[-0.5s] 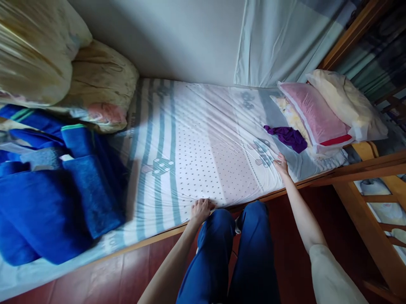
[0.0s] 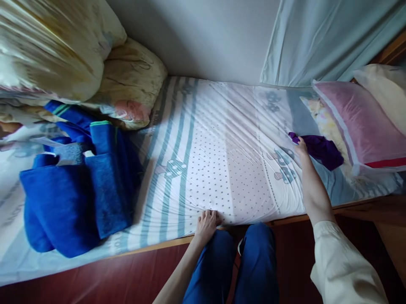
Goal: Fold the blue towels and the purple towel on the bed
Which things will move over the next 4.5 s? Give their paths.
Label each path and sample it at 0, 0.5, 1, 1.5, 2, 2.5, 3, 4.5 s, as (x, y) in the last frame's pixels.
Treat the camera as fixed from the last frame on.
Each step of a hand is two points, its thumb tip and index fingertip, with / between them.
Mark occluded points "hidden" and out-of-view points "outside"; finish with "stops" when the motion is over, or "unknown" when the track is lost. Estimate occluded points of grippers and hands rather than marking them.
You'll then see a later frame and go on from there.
purple towel: (320, 149) (318, 153) (316, 157) (314, 246) outside outside hidden hidden
left hand: (216, 220)/(215, 216) (215, 222)/(215, 215) (218, 218)/(217, 214) (218, 258)/(223, 247) outside outside unknown

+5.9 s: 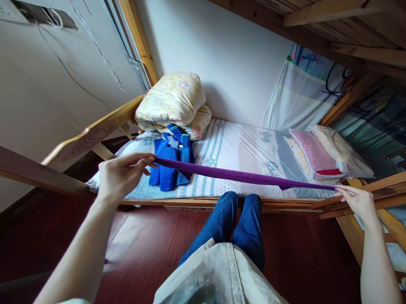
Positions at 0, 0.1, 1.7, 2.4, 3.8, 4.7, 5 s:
left hand: (153, 157)/(155, 157) (153, 162)/(155, 161) (201, 177)/(200, 179) (192, 190)/(194, 193) (222, 183)/(223, 177) (221, 184)/(222, 177) (216, 182)/(218, 176)

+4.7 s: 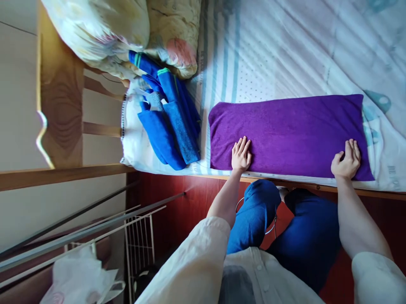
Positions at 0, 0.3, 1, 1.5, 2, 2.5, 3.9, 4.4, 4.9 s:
left hand: (248, 152)/(249, 140) (241, 150)/(243, 139) (258, 152)/(261, 140) (235, 128)/(232, 117) (215, 106)/(208, 104) (256, 135)/(260, 124) (264, 154)/(268, 140) stops
right hand: (339, 151)/(343, 140) (338, 151)/(343, 140) (338, 151)/(341, 140) (339, 151)/(341, 140) (338, 151)/(341, 141) (339, 151)/(339, 141) (312, 144)/(313, 131) (325, 115)/(336, 102) (337, 108)/(350, 95)

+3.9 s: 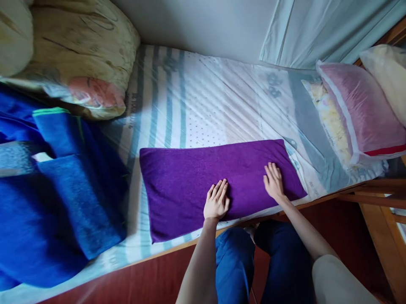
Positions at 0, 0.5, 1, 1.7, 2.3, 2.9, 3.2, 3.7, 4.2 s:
left hand: (226, 196)/(228, 182) (225, 196)/(228, 181) (226, 196)/(229, 182) (228, 193)/(230, 180) (165, 257)/(157, 238) (216, 237)/(222, 217) (220, 235)/(224, 217) (232, 181)/(234, 172) (231, 154)/(233, 145)
right hand: (265, 176)/(262, 166) (267, 153)/(270, 144) (272, 148)/(277, 139) (258, 193)/(261, 178) (246, 216)/(241, 212) (223, 231)/(224, 223) (241, 216)/(240, 217) (241, 212)/(240, 213) (238, 212)/(238, 213)

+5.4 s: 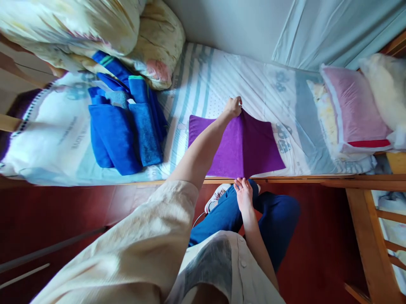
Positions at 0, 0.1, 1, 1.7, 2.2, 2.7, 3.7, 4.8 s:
purple towel: (240, 145) (240, 148) (342, 148) (278, 211) (236, 175) (238, 108) (231, 146) (230, 148)
right hand: (243, 178)/(242, 181) (252, 181)/(251, 184) outside outside (321, 162)/(330, 152) (286, 125)/(290, 120) (253, 175)/(259, 176) (252, 175)/(251, 175)

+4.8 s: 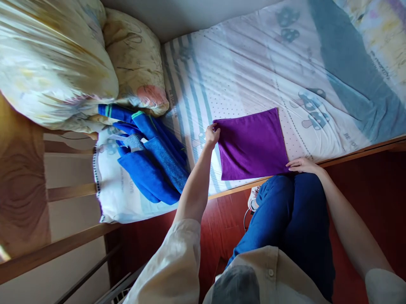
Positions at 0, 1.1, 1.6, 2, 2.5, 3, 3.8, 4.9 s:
left hand: (222, 127)/(220, 124) (218, 182)/(222, 175) (245, 145)/(241, 134) (228, 132)/(222, 123) (226, 176)/(223, 167) (228, 182)/(223, 173) (226, 174)/(227, 171) (222, 171)/(223, 169)
right hand: (287, 170)/(285, 167) (288, 173)/(292, 172) (259, 149)/(257, 135) (269, 136)/(270, 123) (285, 154)/(289, 145) (286, 170)/(293, 162) (285, 168)/(285, 163) (290, 161)/(286, 158)

